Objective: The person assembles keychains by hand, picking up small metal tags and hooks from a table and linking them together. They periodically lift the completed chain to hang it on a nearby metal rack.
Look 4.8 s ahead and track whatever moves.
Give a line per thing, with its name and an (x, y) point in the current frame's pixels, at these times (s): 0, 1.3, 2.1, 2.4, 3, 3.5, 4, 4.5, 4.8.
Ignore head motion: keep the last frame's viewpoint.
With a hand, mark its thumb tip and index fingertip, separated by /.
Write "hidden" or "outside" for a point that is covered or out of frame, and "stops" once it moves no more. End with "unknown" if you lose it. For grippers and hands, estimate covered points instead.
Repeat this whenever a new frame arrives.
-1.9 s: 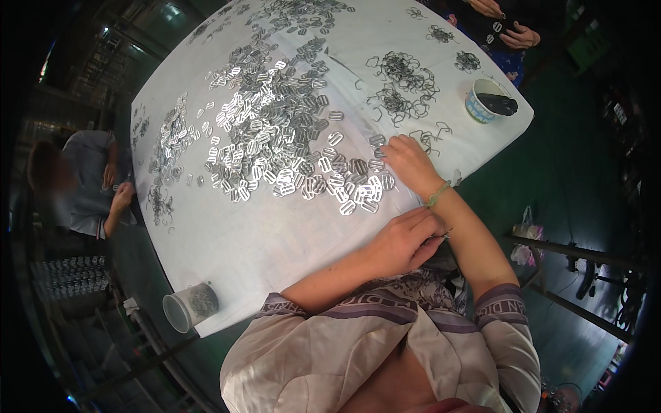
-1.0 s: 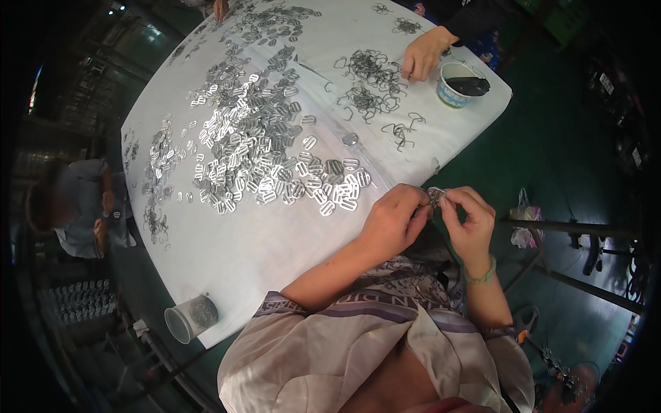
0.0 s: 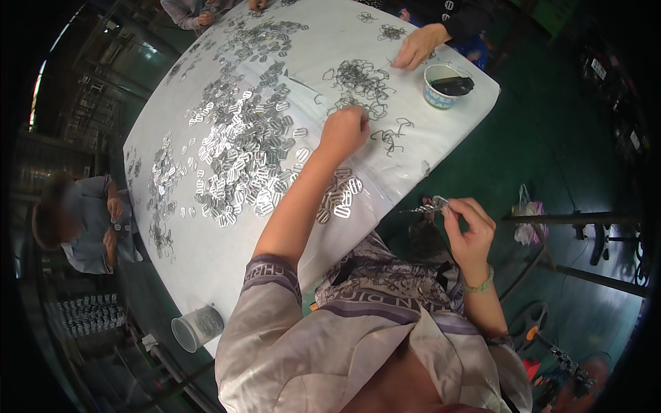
long chain of metal tags and hooks: (426, 208) (417, 232) (413, 201) (416, 203) (423, 206) (425, 203) (434, 194) (467, 176) (491, 159)
slotted oval metal tag: hidden (363, 183) (417, 191) hidden hidden hidden hidden hidden hidden
left hand: (362, 123)/(362, 125) (407, 238)/(408, 232) (406, 213)/(405, 205) (391, 182)/(393, 163) (356, 110)/(367, 101) (344, 129)/(341, 127) (427, 189)/(425, 183) (457, 176)/(463, 170) (482, 174)/(486, 162)
right hand: (446, 208)/(449, 204) (366, 189)/(364, 178) (416, 197)/(420, 193) (436, 196)/(441, 191) (442, 202)/(447, 198) (438, 204)/(444, 200) (439, 192)/(444, 189) (459, 179)/(466, 170) (489, 169)/(492, 161)

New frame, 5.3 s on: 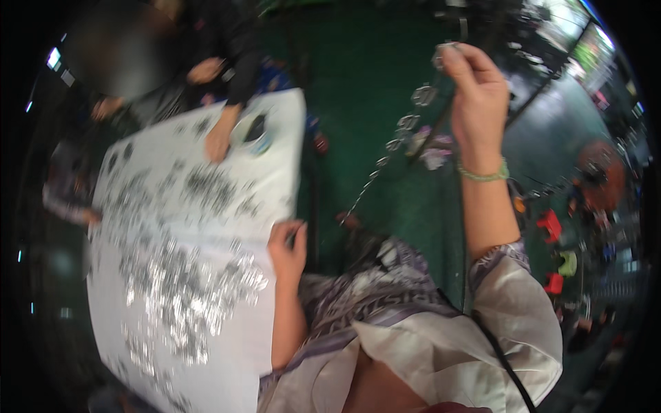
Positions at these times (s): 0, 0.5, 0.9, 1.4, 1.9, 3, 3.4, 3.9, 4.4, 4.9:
long chain of metal tags and hooks: (402, 131) (530, 118) (586, 151) (596, 153) (592, 151) (567, 174) stops
short chain of metal tags and hooks: hidden hidden hidden hidden hidden hidden hidden hidden (437, 190) (329, 233)
left hand: (301, 227)/(299, 225) (318, 224)/(316, 224) (328, 220)/(325, 220) (331, 222)/(328, 221) (327, 226)/(324, 226) (325, 233)/(324, 233) (331, 232)/(329, 231) (342, 232)/(340, 230) (404, 222)/(400, 210) (331, 239)/(323, 239)
right hand: (444, 54)/(442, 43) (595, 56)/(591, 53) unknown

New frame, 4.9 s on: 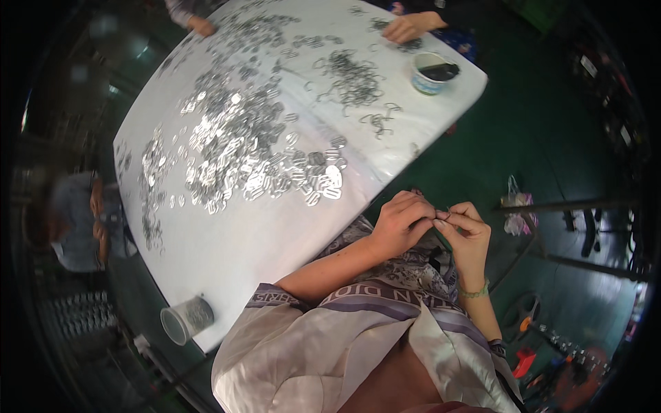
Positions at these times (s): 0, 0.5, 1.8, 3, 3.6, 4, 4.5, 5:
short chain of metal tags and hooks: (438, 215) (389, 213) (389, 189) (403, 155) (368, 153) (319, 147) (308, 155) (369, 152)
slotted oval metal tag: hidden (341, 142) (389, 161) (409, 146) hidden hidden hidden hidden
slotted oval metal tag: hidden hidden hidden hidden hidden (347, 155) (353, 154) (371, 142)
left hand: (433, 220)/(431, 215) (382, 221)/(381, 216) (383, 192)/(381, 188) (334, 113)/(332, 111) (360, 157)/(356, 153) (315, 158)/(310, 154) (307, 166)/(301, 161) (362, 166)/(359, 159)
right hand: (435, 223)/(438, 211) (349, 145)/(343, 135) (391, 161)/(393, 158) (410, 149)/(416, 146) (373, 160)/(375, 152) (357, 163)/(354, 153) (357, 160)/(356, 153) (374, 151)/(375, 140)

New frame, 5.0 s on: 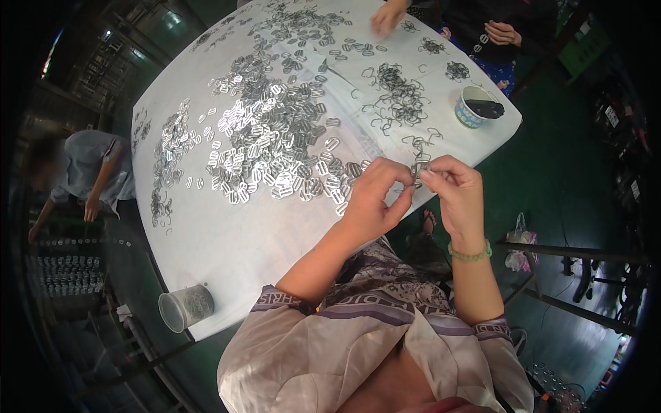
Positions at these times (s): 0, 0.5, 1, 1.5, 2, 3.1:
short chain of metal tags and hooks: (417, 178) (464, 197) (473, 227) (450, 232) (455, 218) (444, 238)
left hand: (407, 189)/(407, 182) (332, 122)/(316, 105) (367, 127)/(366, 125) (379, 97)/(380, 96) (445, 210)/(444, 206) (432, 247)/(436, 236)
right hand: (422, 178)/(425, 167) (472, 200)/(478, 192) (481, 228)/(488, 223) (460, 234)/(465, 229) (460, 221)/(464, 219) (382, 166)/(377, 151)

